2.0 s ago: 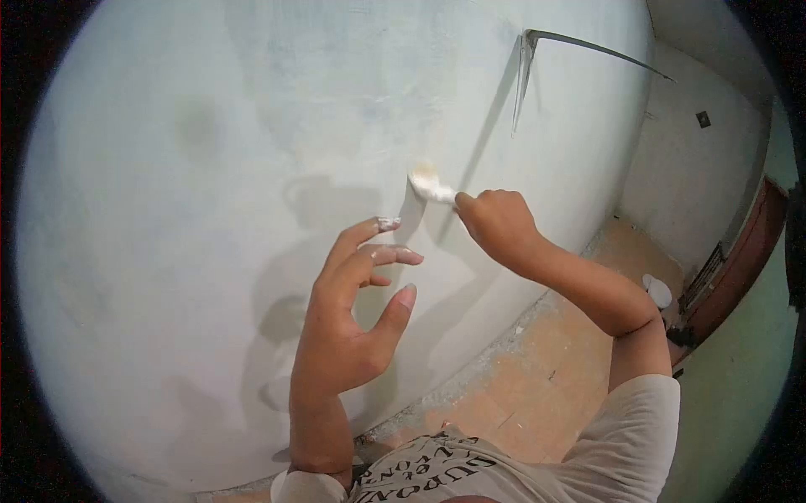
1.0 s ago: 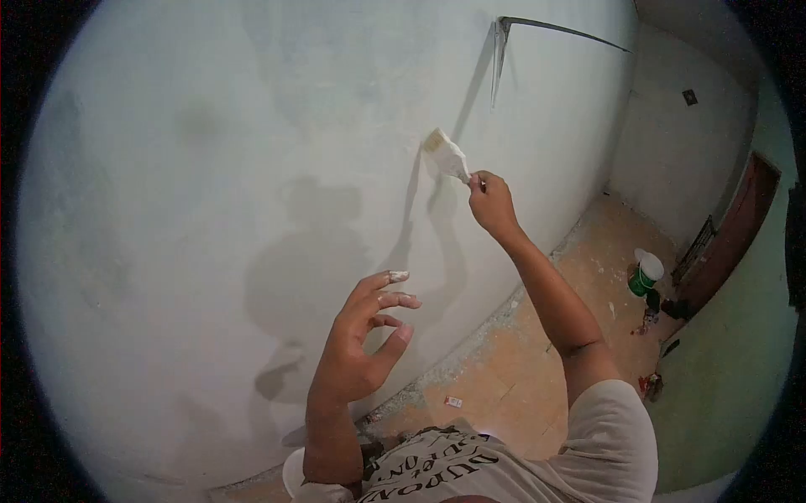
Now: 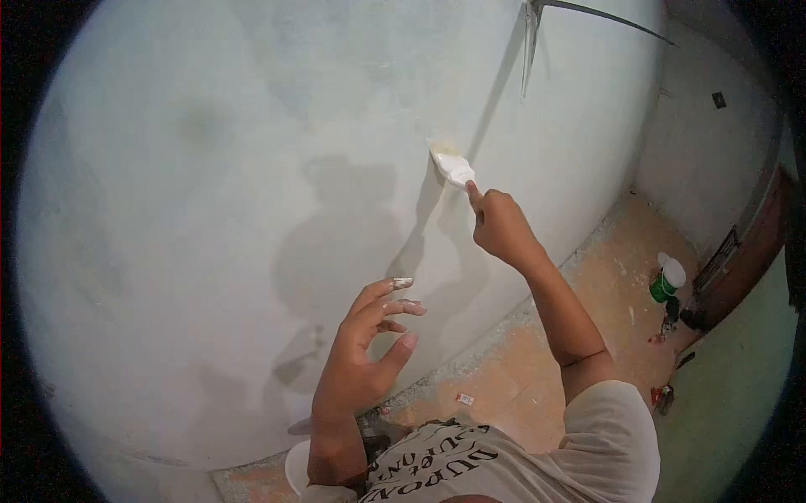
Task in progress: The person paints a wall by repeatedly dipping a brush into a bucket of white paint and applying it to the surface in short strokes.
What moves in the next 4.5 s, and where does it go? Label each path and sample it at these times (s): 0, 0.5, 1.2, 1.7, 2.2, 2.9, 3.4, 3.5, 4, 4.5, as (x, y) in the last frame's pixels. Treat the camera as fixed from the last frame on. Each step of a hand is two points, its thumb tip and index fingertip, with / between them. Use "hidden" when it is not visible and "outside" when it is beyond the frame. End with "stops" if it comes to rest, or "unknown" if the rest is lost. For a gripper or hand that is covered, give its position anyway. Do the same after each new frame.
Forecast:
paintbrush with yellow handle: (458, 172) (455, 137) (444, 125) (437, 188) (447, 84) (411, 123) (432, 92) (435, 95) (424, 31) (385, 80)
left hand: (409, 337)/(419, 311) (411, 348)/(417, 321) (417, 354)/(424, 331) (424, 324)/(435, 298) (417, 322)/(428, 297) (414, 334)/(419, 308) (405, 316)/(407, 281) (412, 329)/(414, 298) (417, 335)/(424, 309) (417, 389)/(423, 352)
right hand: (478, 212)/(469, 183) (468, 145)/(478, 142) (451, 138)/(454, 175) (451, 196)/(457, 229) (460, 83)/(461, 96) (437, 161)/(437, 154) (466, 103)/(459, 85) (465, 104)/(459, 85) (461, 39)/(463, 39) (428, 119)/(423, 116)

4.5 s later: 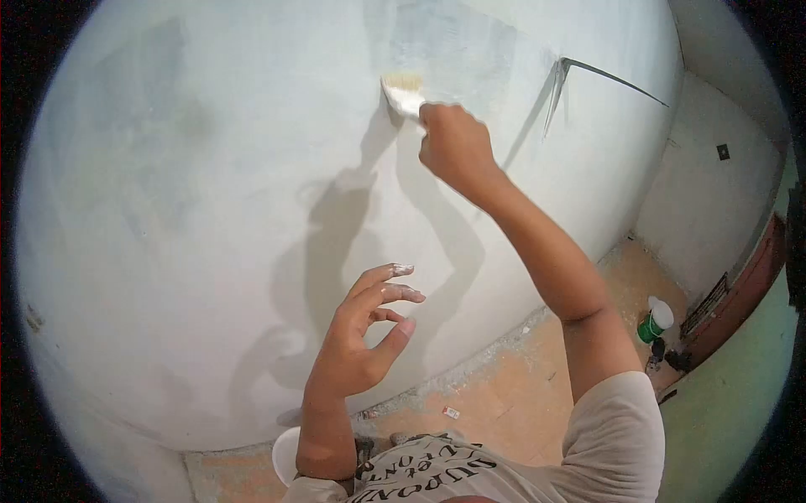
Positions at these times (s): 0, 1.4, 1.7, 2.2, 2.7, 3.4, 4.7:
paintbrush with yellow handle: (409, 104) (410, 391) (397, 394) (387, 377) (381, 371) (364, 376) (375, 391)
left hand: (409, 323)/(416, 294) (404, 417)/(401, 417) (394, 423)/(393, 419) (389, 431)/(389, 429) (367, 436)/(380, 429) (364, 445)/(377, 437) (385, 429)/(384, 424)
right hand: (436, 136)/(433, 134) (417, 397)/(420, 390) (402, 395)/(402, 397) (386, 381)/(385, 382) (387, 376)/(388, 378) (367, 379)/(369, 378) (390, 394)/(381, 391)

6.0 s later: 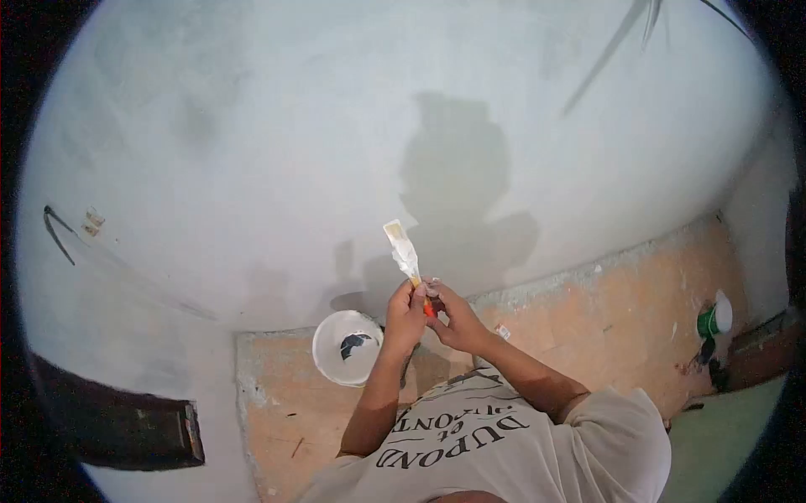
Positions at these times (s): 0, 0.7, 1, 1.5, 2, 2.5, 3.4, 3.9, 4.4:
paintbrush with yellow handle: (407, 260) (485, 112) (493, 66) (493, 159) (519, 138) (542, 85) (571, 46) (531, 155) (586, 12)
left hand: (422, 285)/(431, 282) (490, 133)/(501, 156) (499, 86)/(511, 109) (495, 178)/(509, 194) (500, 212)/(494, 197) (491, 224)/(491, 210) (514, 199)/(526, 195) (515, 186)/(527, 183) (515, 199)/(529, 193)
right hand: (429, 317)/(425, 286) (519, 235)/(513, 230) (523, 242)/(518, 239) (521, 215)/(511, 214) (532, 169)/(539, 150) (549, 120)/(548, 118) (585, 67)/(592, 69) (543, 176)/(545, 168) (604, 36)/(611, 33)

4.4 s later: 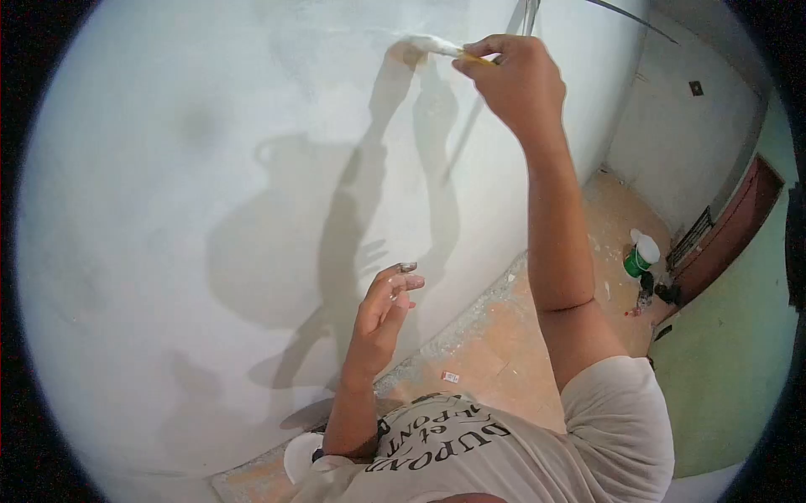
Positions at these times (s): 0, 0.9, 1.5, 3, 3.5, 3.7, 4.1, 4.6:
paintbrush with yellow handle: (441, 48) (438, 112) (412, 145) (400, 195) (407, 102) (416, 57) (430, 146) (444, 225)
right hand: (466, 72)/(474, 63) (456, 119)/(463, 101) (429, 184)/(427, 163) (429, 213)/(424, 201) (432, 105)/(433, 85) (446, 61)/(451, 44) (445, 186)/(441, 170) (454, 229)/(444, 244)

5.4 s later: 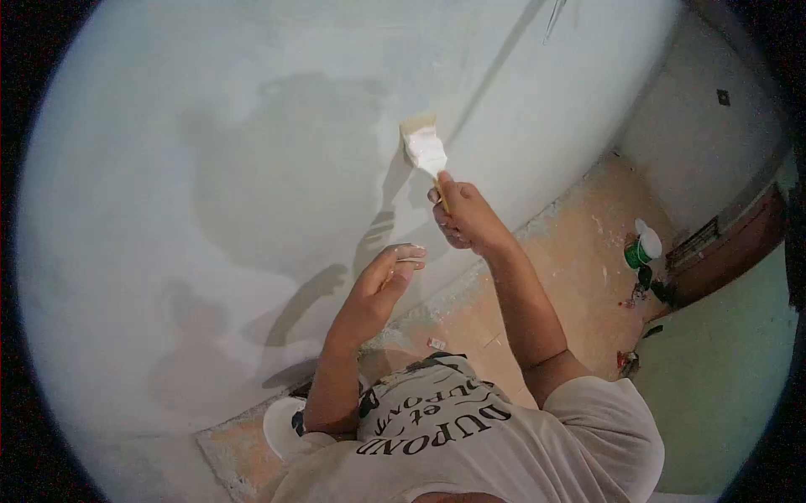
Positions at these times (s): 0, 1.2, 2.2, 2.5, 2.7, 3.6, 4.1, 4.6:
paintbrush with yellow handle: (428, 155) (339, 269) (337, 422) (342, 346) (348, 356) (261, 404) (331, 397) outside
left hand: (407, 267)/(420, 253) (341, 291)/(362, 303) (323, 423)/(340, 437) (338, 365)/(356, 369) (344, 363)/(359, 370) (273, 414)/(304, 407) (331, 402)/(343, 409) outside/(271, 499)
right hand: (444, 173)/(436, 203) (422, 343)/(416, 330) (407, 400)/(402, 388) (406, 398)/(402, 384) (402, 403)/(398, 389) (390, 416)/(387, 400) (389, 417)/(383, 401) (381, 452)/(373, 435)

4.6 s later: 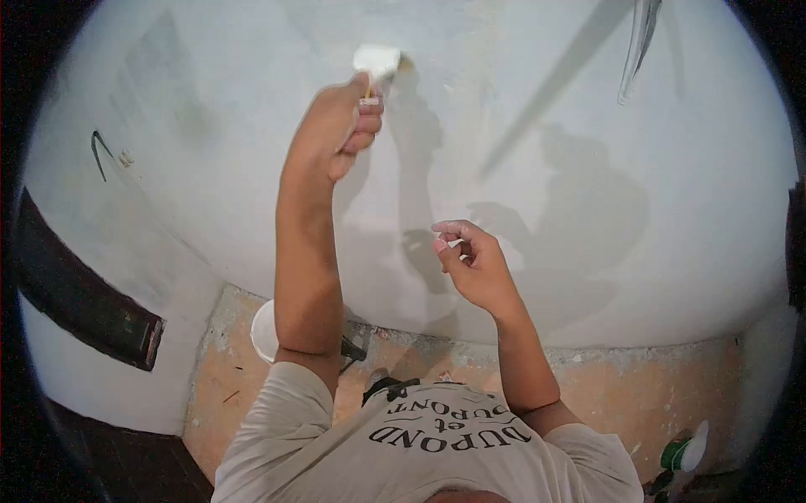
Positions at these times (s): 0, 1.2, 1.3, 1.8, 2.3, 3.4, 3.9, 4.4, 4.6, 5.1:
paintbrush with yellow handle: (374, 68) (404, 138) (404, 117) (401, 141) (384, 268) (399, 319) (402, 324) (387, 330) (391, 326) (384, 321)
left hand: (365, 69)/(375, 93) (392, 134)/(388, 144) (389, 109)/(384, 117) (399, 155)/(411, 180) (384, 276)/(395, 289) (398, 338)/(406, 344) (379, 345)/(384, 348) (352, 347)/(365, 350) (346, 357)/(363, 358) (351, 370)/(369, 368)
right hand: (435, 245)/(435, 231) (420, 270)/(419, 261) (420, 270)/(418, 262) (427, 266)/(425, 259) (417, 302)/(416, 297) (413, 334)/(420, 343) (419, 324)/(423, 330) (396, 331)/(401, 332) stops

